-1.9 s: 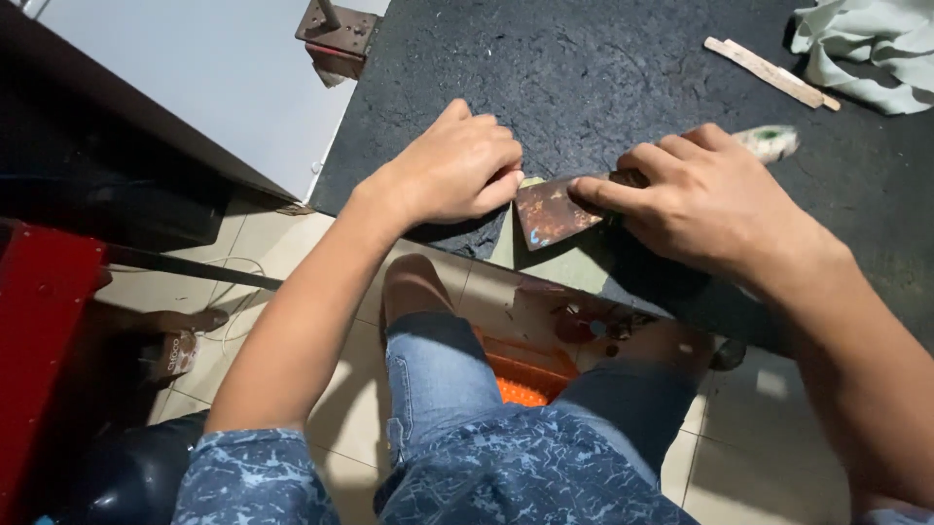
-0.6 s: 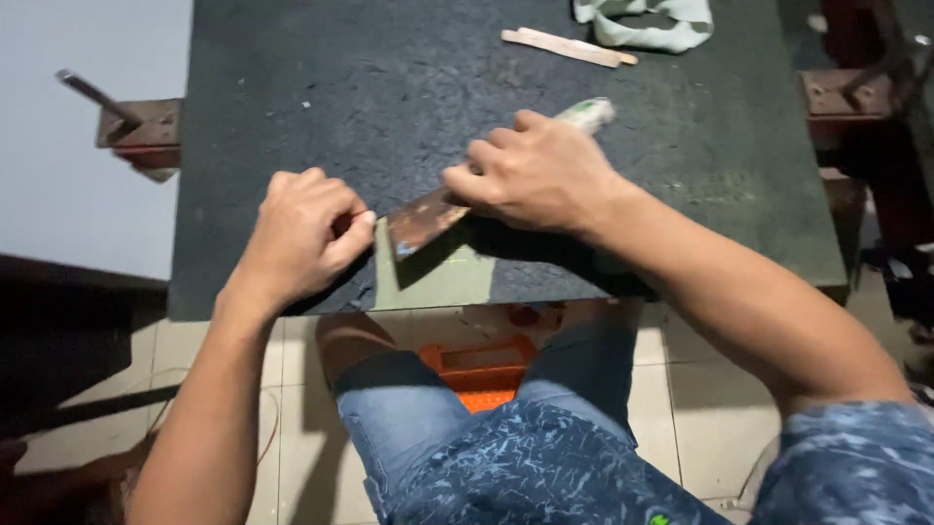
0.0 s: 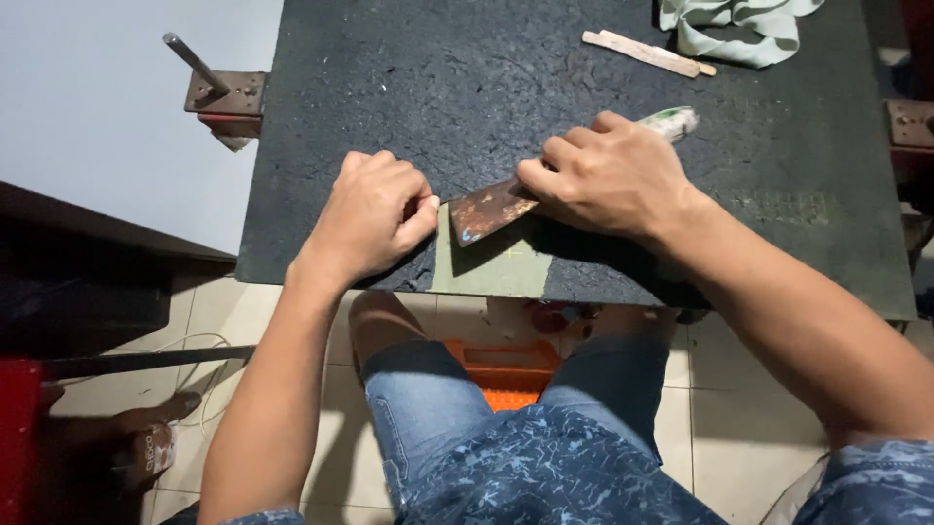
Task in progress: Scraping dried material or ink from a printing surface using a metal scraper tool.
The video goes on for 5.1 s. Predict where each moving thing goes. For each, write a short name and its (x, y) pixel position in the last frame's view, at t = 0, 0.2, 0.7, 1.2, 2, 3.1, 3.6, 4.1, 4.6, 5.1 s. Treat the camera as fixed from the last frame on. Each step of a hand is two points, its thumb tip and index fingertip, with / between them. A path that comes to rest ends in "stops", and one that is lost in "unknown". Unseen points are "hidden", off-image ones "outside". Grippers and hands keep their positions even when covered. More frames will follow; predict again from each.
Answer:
rusty metal scraper with pale handle: (555, 179) (548, 178) (550, 181) (566, 170) (562, 132) (587, 174) (553, 185) (551, 171) (548, 168) (571, 148)
left hand: (432, 199)/(414, 213) (436, 200)/(416, 213) (436, 199)/(416, 208) (436, 199)/(416, 211) (468, 212)/(424, 202) (444, 196)/(418, 210) (443, 197)/(415, 210) (440, 197)/(414, 209) (436, 191)/(415, 206) (370, 152)/(407, 183)
right hand: (530, 181)/(550, 175) (518, 183)/(546, 171) (520, 181)/(547, 176) (535, 178)/(564, 167) (574, 156)/(519, 119) (598, 187)/(543, 172) (547, 190)/(494, 191) (539, 179)/(492, 175) (533, 168)/(486, 172) (558, 162)/(519, 141)

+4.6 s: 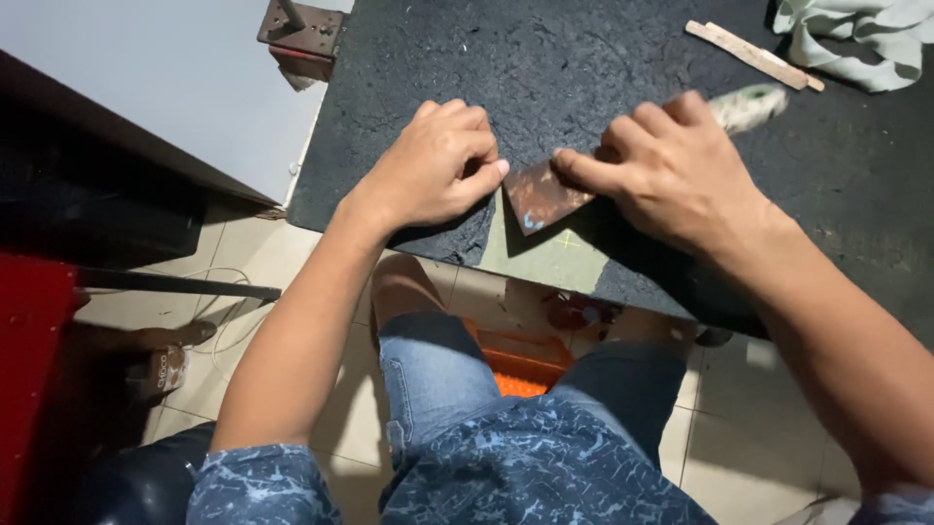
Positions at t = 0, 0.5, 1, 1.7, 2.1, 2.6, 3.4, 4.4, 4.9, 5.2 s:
rusty metal scraper with pale handle: (628, 160) (653, 144) (656, 132) (647, 130) (642, 205) (649, 203) (602, 207) (606, 211) (606, 200) (608, 187)
left hand: (503, 165)/(477, 177) (457, 111)/(483, 151) (477, 130)/(495, 139) (501, 226)/(496, 187) (502, 222)/(487, 189) (493, 223)/(509, 173) (475, 196)/(488, 179) (474, 206)/(496, 175) (469, 204)/(497, 170) (464, 189)/(497, 144)
right hand: (610, 158)/(560, 153) (634, 157)/(598, 128) (628, 155)/(599, 98) (639, 154)/(611, 101) (651, 230)/(599, 188) (664, 243)/(625, 182) (607, 233)/(582, 188) (593, 237)/(579, 167) (595, 227)/(583, 166) (606, 208)/(587, 159)

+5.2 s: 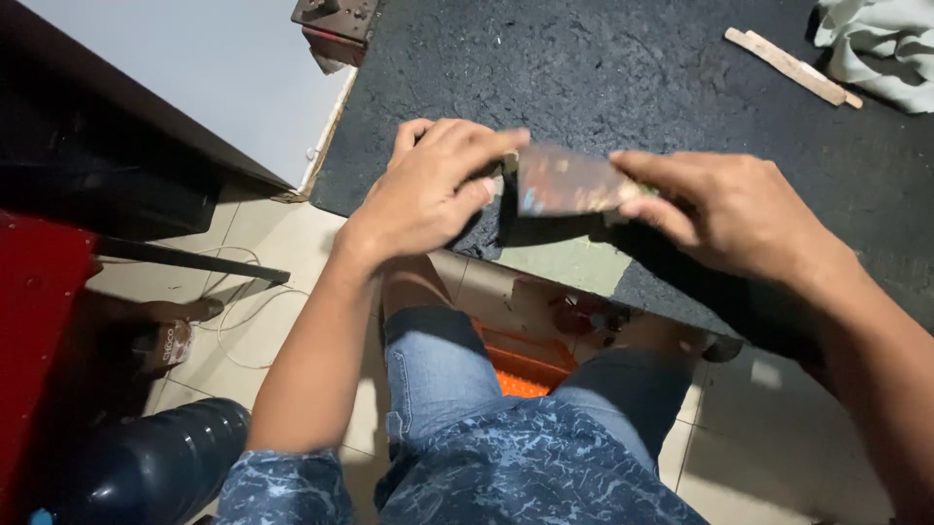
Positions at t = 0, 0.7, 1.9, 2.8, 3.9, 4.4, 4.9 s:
rusty metal scraper with pale handle: (635, 188) (676, 140) (663, 152) (652, 160) hidden (635, 146) (635, 146)
left hand: (489, 180)/(526, 137) (485, 100)/(520, 83) (580, 25)/(603, 11) (575, 49)/(584, 15) (547, 170)/(648, 22) (502, 130)/(534, 99) (505, 126)/(514, 91)
right hand: (631, 210)/(615, 159) (663, 170)/(682, 120) (648, 181)/(668, 143) (642, 193)/(651, 133) (600, 170)/(577, 105) outside (724, 22)/(719, 9)

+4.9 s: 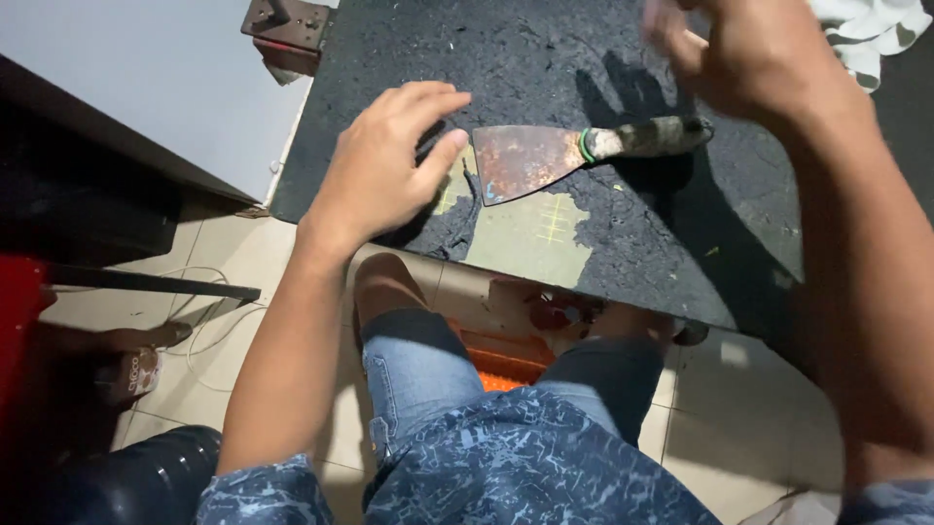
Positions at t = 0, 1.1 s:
rusty metal scraper with pale handle: (587, 147) (575, 80)
left hand: (459, 135)/(467, 101) (454, 192)/(463, 156)
right hand: (658, 28)/(653, 17) outside

